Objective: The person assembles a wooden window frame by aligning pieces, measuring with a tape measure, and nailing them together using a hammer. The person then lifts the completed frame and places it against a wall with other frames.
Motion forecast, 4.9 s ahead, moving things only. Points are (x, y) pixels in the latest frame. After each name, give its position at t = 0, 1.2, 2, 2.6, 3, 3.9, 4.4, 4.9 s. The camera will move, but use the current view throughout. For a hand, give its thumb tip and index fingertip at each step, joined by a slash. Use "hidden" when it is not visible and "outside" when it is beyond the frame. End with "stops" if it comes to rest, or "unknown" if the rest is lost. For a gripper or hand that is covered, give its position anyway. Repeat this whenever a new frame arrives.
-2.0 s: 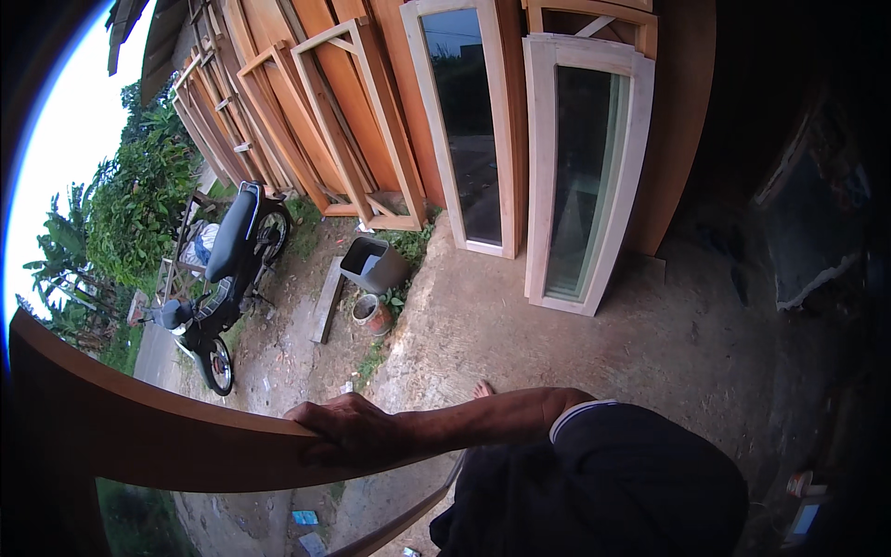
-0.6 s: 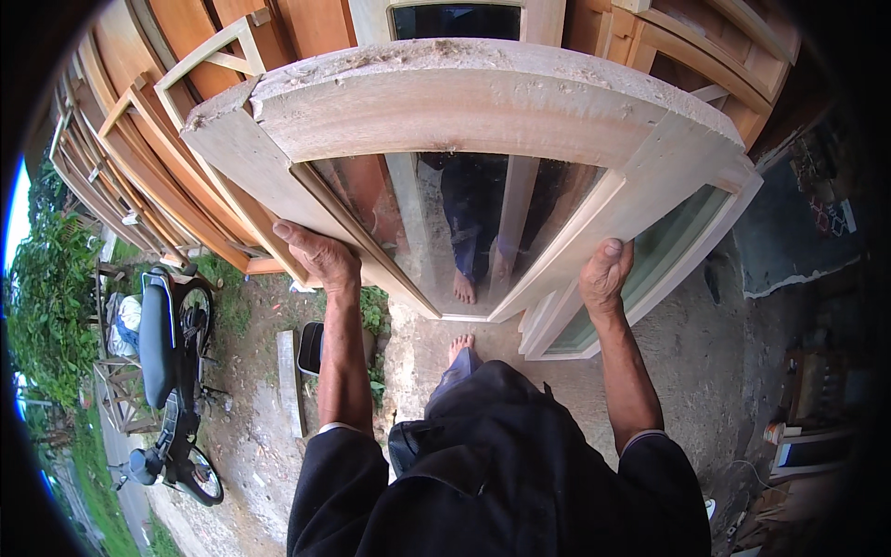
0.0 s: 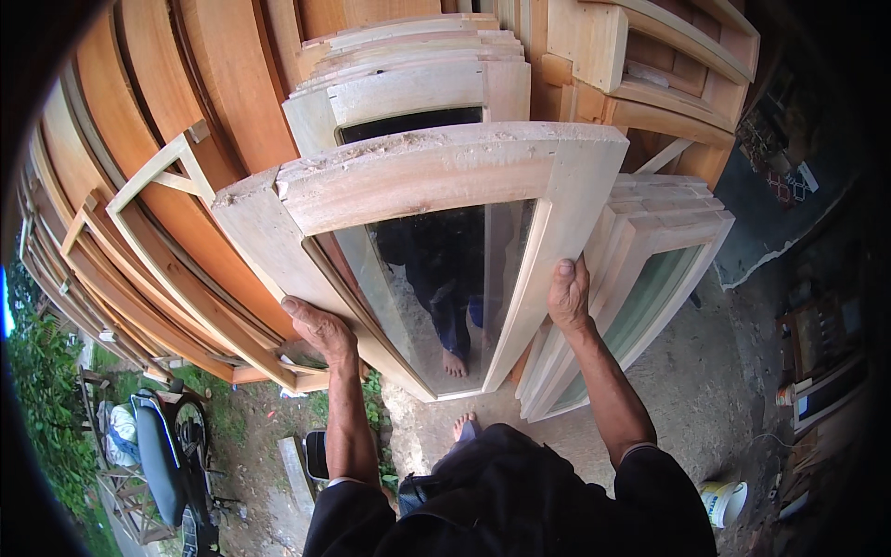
pale wooden window frame with glass: (434, 285) (427, 241) (449, 256) stops
pale wooden window frame with glass: (638, 317) (638, 317) (618, 312) (608, 311) (598, 339) (679, 339) (807, 458) (786, 501)
left hand: (281, 303)/(310, 287) (346, 238)/(325, 224) (603, 284)/(580, 243) (616, 297)/(583, 255) (540, 339)/(536, 349) (603, 417)/(601, 414) (707, 450)/(701, 448) (777, 464)/(768, 455)
right hand: (563, 263)/(558, 237) (521, 225)/(544, 197) (695, 272)/(700, 260) (700, 258)/(691, 252) (710, 331)/(698, 319) (785, 496)/(773, 484) unknown

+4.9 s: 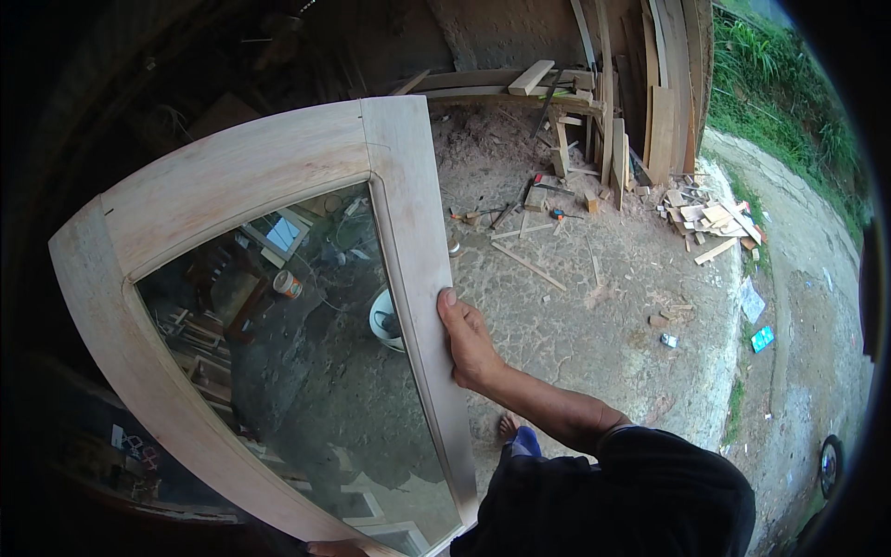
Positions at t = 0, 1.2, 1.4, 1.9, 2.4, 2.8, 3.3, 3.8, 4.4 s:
pale wooden window frame with glass: (313, 355) (474, 96) (476, 90) (462, 88) (463, 84) (454, 89) (464, 93) (483, 91) (453, 87)
left hand: (303, 530)/(310, 526) (389, 125)/(386, 145) (399, 105)/(394, 121) (408, 69)/(399, 79) (444, 62)/(436, 73) (464, 59)/(454, 67) (478, 73)/(470, 80) (482, 76)/(476, 85) (439, 77)/(438, 75)
right hand: (446, 284)/(416, 309) (530, 88)/(519, 95) (528, 91)/(520, 95) (517, 108)/(506, 108) (507, 99)/(500, 105) (509, 92)/(504, 102) (500, 100)/(498, 110) (497, 100)/(494, 109) (481, 100)/(482, 108)

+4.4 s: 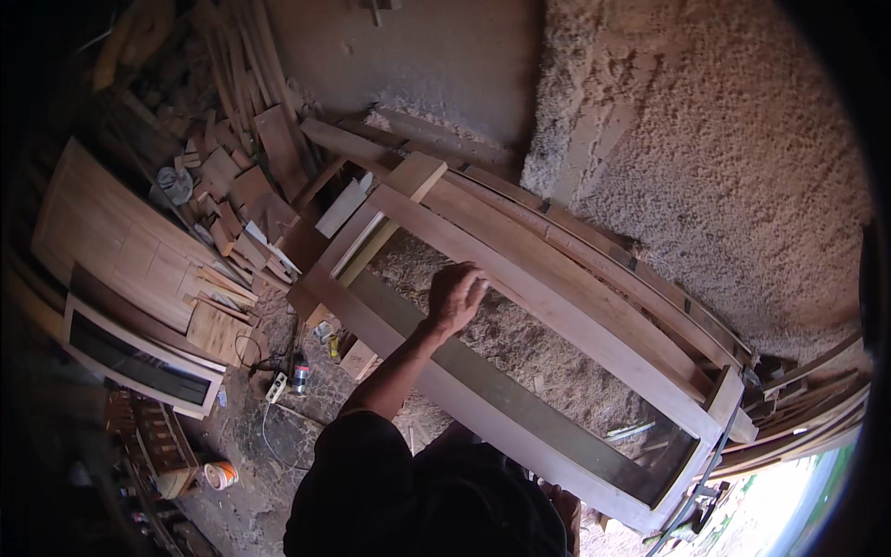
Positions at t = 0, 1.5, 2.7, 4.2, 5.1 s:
pale wooden window frame with glass: (508, 355) (601, 406) (615, 422) (611, 441) (661, 515)
left hand: (478, 284)/(475, 275) (639, 356)/(609, 343) (626, 337)/(593, 324) (601, 511)/(633, 498) (601, 486)/(637, 470)
right hand: (558, 484)/(550, 490) (694, 449)/(685, 440) (673, 476)/(655, 466) (661, 508)/(663, 500) (552, 478)/(547, 478)

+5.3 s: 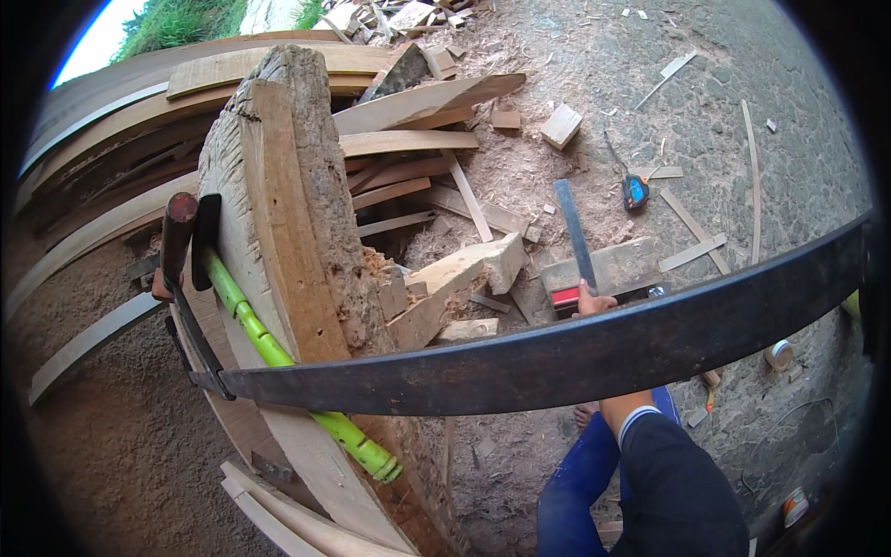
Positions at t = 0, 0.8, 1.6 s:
try square with red handle: (579, 265) (698, 484) (343, 542)
left hand: outside/(355, 552) outside outside
right hand: (587, 289)/(593, 290) (727, 505)/(725, 481) outside/(391, 518)

